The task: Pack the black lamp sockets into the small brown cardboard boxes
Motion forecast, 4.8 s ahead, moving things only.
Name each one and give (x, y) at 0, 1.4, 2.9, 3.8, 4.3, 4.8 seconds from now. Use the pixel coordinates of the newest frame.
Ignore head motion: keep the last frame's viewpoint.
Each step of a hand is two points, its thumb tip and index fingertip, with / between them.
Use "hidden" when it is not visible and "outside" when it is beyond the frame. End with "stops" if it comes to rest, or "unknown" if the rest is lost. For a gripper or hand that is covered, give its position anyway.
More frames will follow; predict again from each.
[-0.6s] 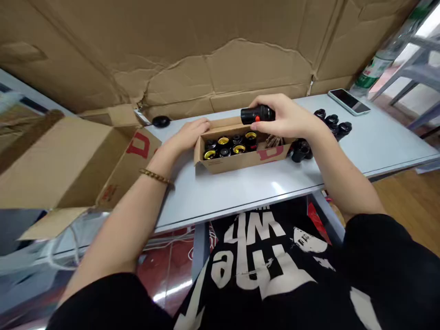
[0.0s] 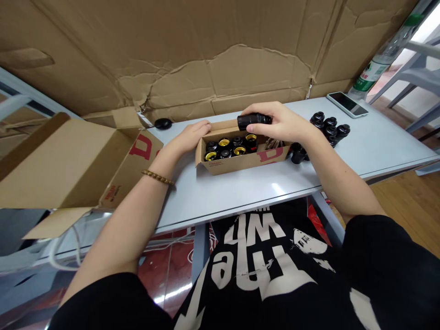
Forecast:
black lamp socket with red switch: (254, 121) (257, 110) (254, 142) (253, 144) (253, 145) (252, 148)
right hand: (247, 128)/(241, 122) (246, 122)/(242, 106) (246, 150)/(248, 150) (252, 150)/(248, 146) (251, 149)/(246, 147) (256, 141)/(260, 143)

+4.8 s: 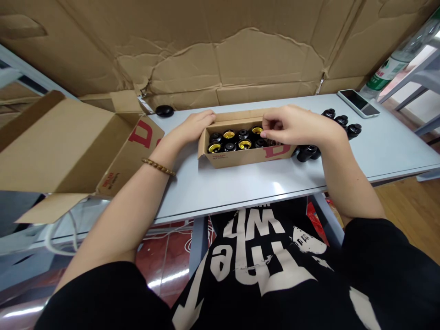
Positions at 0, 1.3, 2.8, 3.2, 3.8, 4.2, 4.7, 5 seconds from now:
black lamp socket with red switch: hidden hidden (308, 141) (306, 137) (271, 104) (271, 109) (277, 112) (276, 112)
left hand: (214, 116)/(211, 124) (214, 116)/(211, 124) (215, 119)/(214, 122) (216, 119)/(212, 122) (211, 107)/(211, 119) (216, 113)/(211, 124) stops
right hand: (262, 135)/(267, 138) (269, 134)/(269, 137) (302, 145)/(305, 141) (299, 142)/(292, 141) (272, 113)/(260, 101) (272, 116)/(255, 108) (278, 120)/(259, 108) (278, 119)/(260, 108)

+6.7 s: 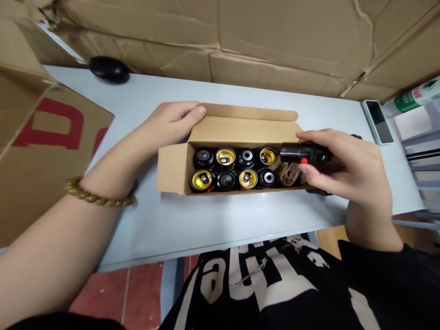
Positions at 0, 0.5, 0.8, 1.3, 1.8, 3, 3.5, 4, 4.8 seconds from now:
black lamp socket with red switch: (305, 154) (303, 162) (302, 158) (311, 165) (313, 171) (314, 160) (308, 159) (301, 164) (302, 155)
left hand: (206, 113)/(194, 127) (204, 110)/(193, 123) (204, 109)/(197, 121) (209, 107)/(205, 117) (209, 108)/(196, 118) (212, 113)/(202, 122) stops
right hand: (298, 167)/(291, 143) (306, 166)/(288, 154) (301, 165)/(286, 145) (308, 168)/(299, 155) (310, 169)/(295, 166) (305, 166)/(295, 158) (297, 166)/(290, 155) (295, 169)/(287, 164) (292, 166)/(288, 149)

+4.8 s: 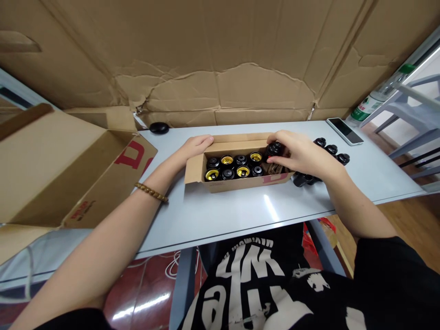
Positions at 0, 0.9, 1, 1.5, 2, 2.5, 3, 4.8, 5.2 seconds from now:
small brown cardboard box: (243, 166) (243, 166) (243, 166) (243, 166) (245, 161) (246, 163) (246, 166) (237, 128) (234, 124)
small brown cardboard box: (79, 174) (79, 174) (79, 174) (79, 174) (79, 174) (79, 174) (79, 174) (82, 179) (168, 182)
black lamp socket with red switch: (274, 149) (271, 155) (268, 157) (267, 158) (267, 159) (267, 159) (267, 159) hidden hidden
left hand: (217, 139)/(208, 147) (217, 139)/(207, 146) (217, 139)/(207, 146) (215, 137)/(205, 146) (201, 133)/(200, 124) (219, 164)/(202, 126) (218, 165)/(213, 148) (141, 187)/(139, 189) (195, 208)/(195, 213)
right hand: (270, 158)/(265, 149) (271, 158)/(266, 157) (271, 158)/(267, 159) (273, 159)/(270, 162) (292, 133)/(284, 136) (277, 153)/(278, 127) (280, 147)/(273, 137) (254, 125)/(240, 119) (246, 121)/(243, 113)

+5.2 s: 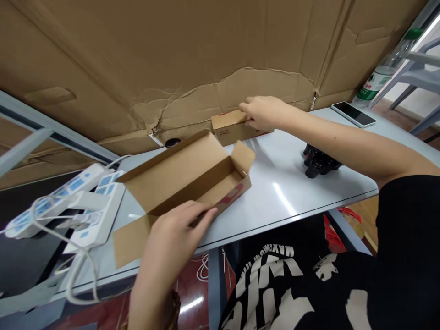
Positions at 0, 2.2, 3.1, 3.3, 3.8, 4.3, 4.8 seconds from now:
small brown cardboard box: (239, 127) (240, 112) stops
small brown cardboard box: (189, 188) (258, 154) stops
left hand: (215, 209)/(215, 214) (231, 152)/(227, 141) (232, 153)/(231, 143) (230, 153)/(234, 153) (231, 160)/(234, 168) (231, 160)/(239, 164) (232, 159)/(241, 155)

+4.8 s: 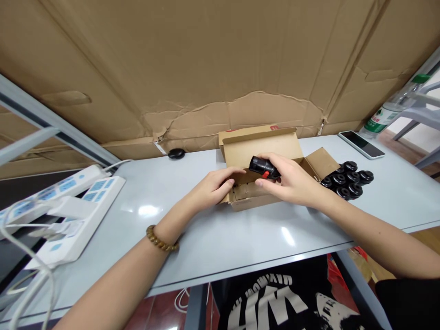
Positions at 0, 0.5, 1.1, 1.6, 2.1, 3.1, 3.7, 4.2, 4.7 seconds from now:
black lamp socket with red switch: (265, 168) (265, 168) (268, 166) (266, 168) (268, 169) (265, 176) (264, 178) (248, 179) (246, 179)
left hand: (234, 179)/(244, 174) (235, 178)/(240, 160) (231, 178)/(239, 159) (229, 174)/(234, 154) (222, 160)/(231, 154) (227, 168)/(233, 157) (226, 169)/(234, 158) stops
right hand: (256, 178)/(251, 165) (257, 179)/(252, 166) (258, 176)/(254, 160) (259, 176)/(252, 162) (261, 177)/(255, 163) (260, 184)/(255, 177) (256, 185)/(250, 176) (246, 187)/(237, 177) (247, 185)/(243, 178)

